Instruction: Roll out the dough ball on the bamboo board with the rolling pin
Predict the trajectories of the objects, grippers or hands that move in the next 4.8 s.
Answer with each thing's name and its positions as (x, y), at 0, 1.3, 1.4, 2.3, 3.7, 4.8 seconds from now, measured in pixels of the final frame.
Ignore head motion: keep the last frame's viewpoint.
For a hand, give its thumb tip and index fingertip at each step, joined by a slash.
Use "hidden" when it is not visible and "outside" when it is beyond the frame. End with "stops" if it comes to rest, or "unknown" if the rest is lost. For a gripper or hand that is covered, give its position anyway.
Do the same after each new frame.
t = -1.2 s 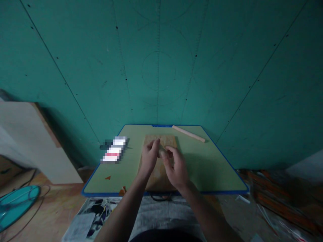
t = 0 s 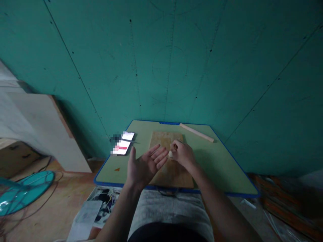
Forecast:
pale dough ball: (172, 153) (168, 164) (170, 164) (166, 160) (166, 147) (170, 152)
left hand: (136, 143)/(158, 146) (179, 204)/(179, 199) (178, 204)/(179, 199) (178, 204)/(181, 199) (173, 205)/(177, 198) (173, 204)/(177, 198)
right hand: (172, 144)/(172, 149) (166, 159)/(166, 165) (166, 162)/(167, 168) (160, 158)/(163, 165) (164, 134)/(164, 139) (168, 143)/(165, 145)

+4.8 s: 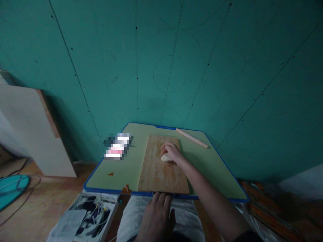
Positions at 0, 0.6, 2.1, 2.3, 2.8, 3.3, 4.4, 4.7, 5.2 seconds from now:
pale dough ball: (166, 157) (162, 160) (161, 163) (165, 174) (163, 163) (162, 144) (166, 161) (162, 161) (160, 147)
left hand: (167, 211)/(172, 205) (167, 211)/(172, 205) (167, 212)/(173, 204) (170, 212)/(172, 204) (172, 216)/(172, 205) (168, 212)/(172, 203) (167, 211)/(172, 204) (170, 214)/(172, 204) (171, 219)/(173, 206)
right hand: (164, 148)/(162, 150) (160, 150)/(160, 154) (157, 160)/(160, 164) (156, 158)/(157, 162) (155, 149)/(156, 152) (161, 141)/(160, 144) (163, 158)/(164, 165) (161, 159)/(161, 162) (158, 146)/(159, 149)

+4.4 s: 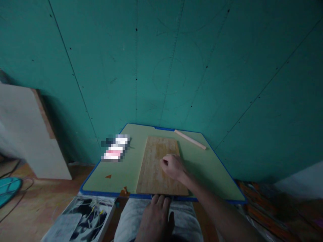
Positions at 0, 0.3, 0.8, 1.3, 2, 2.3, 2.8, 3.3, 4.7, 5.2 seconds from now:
pale dough ball: (166, 163) (161, 162) (159, 148) (165, 150) (171, 151) (178, 158) (165, 172) (165, 172) (162, 162) (164, 160)
left hand: (166, 214)/(171, 206) (169, 216)/(171, 206) (170, 221)/(172, 208) (167, 219)/(171, 208) (166, 216)/(169, 205) (165, 215)/(170, 206) (164, 213)/(169, 206) (169, 217)/(171, 207) (160, 212)/(166, 206) (163, 212)/(168, 206)
right hand: (162, 159)/(163, 166) (160, 160)/(160, 164) (157, 147)/(158, 150) (164, 150)/(159, 143) (168, 152)/(165, 152) (177, 151)/(171, 154) (155, 161)/(162, 169) (157, 158)/(160, 169) (155, 147)/(157, 152) (163, 157)/(157, 156)

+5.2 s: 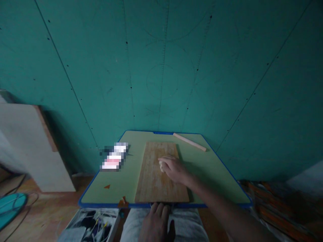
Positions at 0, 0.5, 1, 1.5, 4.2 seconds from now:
pale dough ball: (163, 165) (163, 169) (157, 165) (158, 156) (165, 156)
left hand: (166, 221)/(170, 214) (166, 221)/(170, 212) (167, 221)/(171, 212) (167, 223)/(171, 212) (165, 148)/(166, 152)
right hand: (161, 162)/(156, 161) (155, 157)/(158, 164) (153, 163)/(156, 167) (154, 155)/(156, 158) (173, 145)/(162, 145)

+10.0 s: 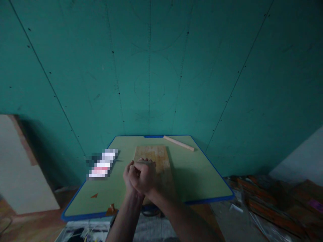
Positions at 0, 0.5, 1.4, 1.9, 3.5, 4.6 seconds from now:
pale dough ball: hidden (142, 163) (158, 164) (145, 167) (143, 165) hidden

